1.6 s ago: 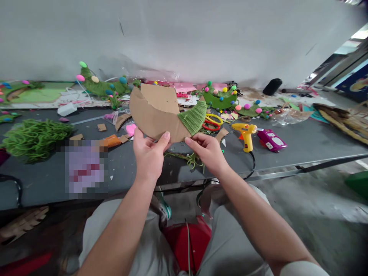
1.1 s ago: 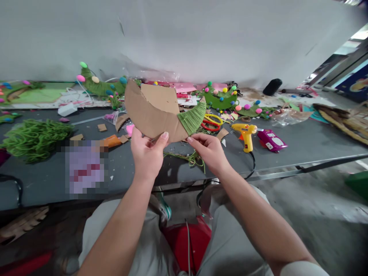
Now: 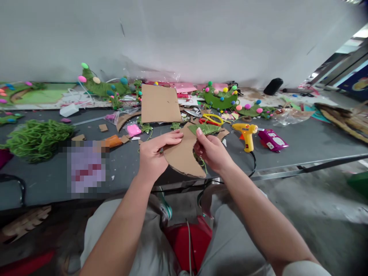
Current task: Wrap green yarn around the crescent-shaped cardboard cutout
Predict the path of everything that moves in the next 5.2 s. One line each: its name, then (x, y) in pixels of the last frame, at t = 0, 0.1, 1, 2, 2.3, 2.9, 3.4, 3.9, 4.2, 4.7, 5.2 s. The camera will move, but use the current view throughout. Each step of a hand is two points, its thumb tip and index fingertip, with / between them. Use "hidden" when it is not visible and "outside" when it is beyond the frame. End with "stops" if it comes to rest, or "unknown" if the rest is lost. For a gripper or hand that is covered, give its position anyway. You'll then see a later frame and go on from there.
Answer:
crescent cardboard cutout partly wrapped in green yarn: (185, 150) (184, 146) (184, 125) (186, 134) (183, 125) (166, 125) (183, 132) (186, 139) (189, 133) (184, 124) (195, 130)
left hand: (180, 147)/(183, 143) (182, 147)/(184, 144) (184, 142)/(175, 125) (172, 142)/(175, 123) (171, 135)/(176, 131) (172, 134)/(162, 129) (177, 140)/(175, 137) (176, 141)/(176, 128) (182, 138)/(186, 133) (184, 143)/(177, 129) (175, 150)/(185, 133)
right hand: (197, 130)/(199, 148) (196, 130)/(200, 150) (194, 134)/(193, 142) (207, 127)/(203, 141) (200, 135)/(199, 143) (187, 139)/(186, 146) (196, 129)/(187, 144) (203, 127)/(205, 146) (204, 127)/(206, 145) (194, 134)/(196, 146) (214, 122)/(196, 141)

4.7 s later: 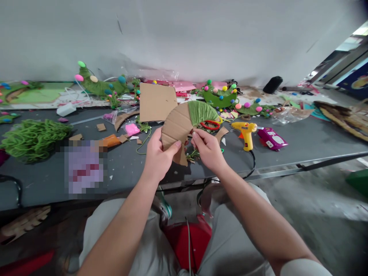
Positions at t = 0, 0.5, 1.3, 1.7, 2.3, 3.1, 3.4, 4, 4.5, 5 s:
crescent cardboard cutout partly wrapped in green yarn: (183, 123) (194, 129) (178, 128) (166, 125) (188, 149) (184, 125) (183, 125) (186, 125) (189, 133) (185, 132)
left hand: (183, 142)/(175, 128) (174, 149)/(184, 132) (178, 135)/(171, 130) (165, 132)/(157, 125) (179, 147)/(181, 142) (182, 139)/(174, 129) (181, 138)/(173, 128) (178, 142)/(174, 127) (171, 145)/(186, 137) (175, 142)/(178, 134)
right hand: (193, 133)/(195, 145) (213, 120)/(195, 140) (190, 134)/(196, 147) (188, 137)/(188, 144) unknown

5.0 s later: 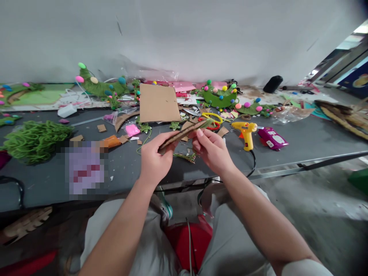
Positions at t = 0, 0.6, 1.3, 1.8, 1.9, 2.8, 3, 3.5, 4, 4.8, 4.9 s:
crescent cardboard cutout partly wrapped in green yarn: (185, 133) (181, 123) (187, 148) (184, 145) (184, 145) (188, 137) (192, 139) (189, 136) stops
yellow hot glue gun: (246, 133) (246, 133) (246, 133) (246, 133) (246, 133) (246, 133) (245, 130) (231, 138) (208, 150) stops
left hand: (175, 142)/(178, 134) (178, 139)/(170, 132) (180, 140)/(179, 139) (175, 137)/(173, 143) (176, 138)/(173, 145) (174, 136)/(171, 144) (179, 138)/(178, 146) (182, 138)/(181, 143) (186, 141)/(184, 145) stops
right hand: (199, 130)/(193, 140) (192, 135)/(190, 138) (186, 144)/(193, 149) (193, 148)/(193, 150) (195, 147)/(194, 149) unknown

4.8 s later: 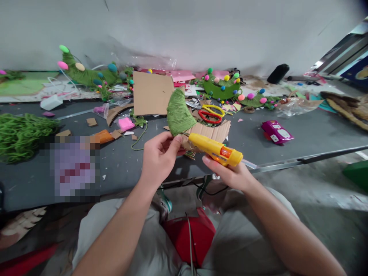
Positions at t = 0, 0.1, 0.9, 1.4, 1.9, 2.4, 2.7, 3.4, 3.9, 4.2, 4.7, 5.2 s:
crescent cardboard cutout partly wrapped in green yarn: (187, 130) (187, 130) (185, 131) (185, 134) (188, 138) (150, 117) (152, 119) (193, 149) (196, 154) stops
yellow hot glue gun: (215, 150) (215, 149) (221, 146) (264, 121) (252, 122) (257, 125) (255, 127) stops
left hand: (185, 137)/(183, 142) (185, 138)/(183, 143) (182, 136)/(180, 142) (173, 132)/(172, 141) (171, 131)/(171, 140) (129, 117)/(128, 125) (131, 118)/(131, 127) (183, 144)/(184, 153) (184, 145)/(184, 157) stops
right hand: (204, 160)/(212, 167) (204, 160)/(212, 167) (209, 155)/(214, 161) (250, 123)/(251, 133) (241, 124)/(250, 134) (246, 128)/(256, 135) (267, 122)/(282, 120) (203, 146)/(207, 136) (198, 143)/(211, 140) (194, 145)/(211, 142) stops

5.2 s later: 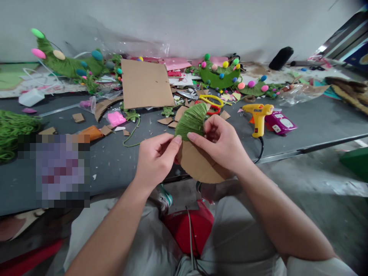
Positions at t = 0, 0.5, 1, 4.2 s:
crescent cardboard cutout partly wrapped in green yarn: (193, 150) (192, 149) (193, 149) (183, 149)
left hand: (180, 140)/(180, 153) (179, 136)/(179, 153) (182, 142)/(181, 153) (32, 42)/outside
right hand: (188, 137)/(209, 135) (188, 140)/(209, 136) (190, 140)/(211, 137) (175, 137)/(194, 133)

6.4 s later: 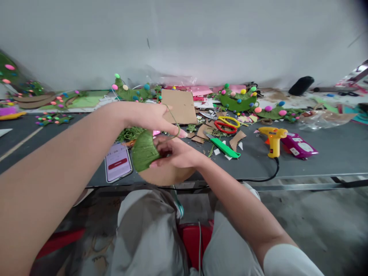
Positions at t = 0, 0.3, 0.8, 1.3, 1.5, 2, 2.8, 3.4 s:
crescent cardboard cutout partly wrapped in green yarn: (154, 165) (176, 175) (228, 151) (301, 150) (322, 147) (339, 144) (240, 157) (210, 150)
pile of green yarn: (129, 136) (129, 136) (138, 131) (129, 128) (123, 126) (111, 129) (105, 130) (105, 130)
left hand: (177, 133)/(174, 112) (160, 116)/(149, 96) (135, 126)/(141, 124) (121, 123)/(126, 119) (117, 125)/(121, 124) (112, 132)/(108, 130) (156, 123)/(164, 119) (209, 159)/(206, 147)
right hand: (151, 168)/(162, 159) (176, 180)/(181, 161) (233, 155)/(220, 141) (275, 122)/(278, 133) (294, 126)/(281, 130) (334, 126)/(317, 110) (244, 162)/(235, 151) (210, 144)/(208, 138)

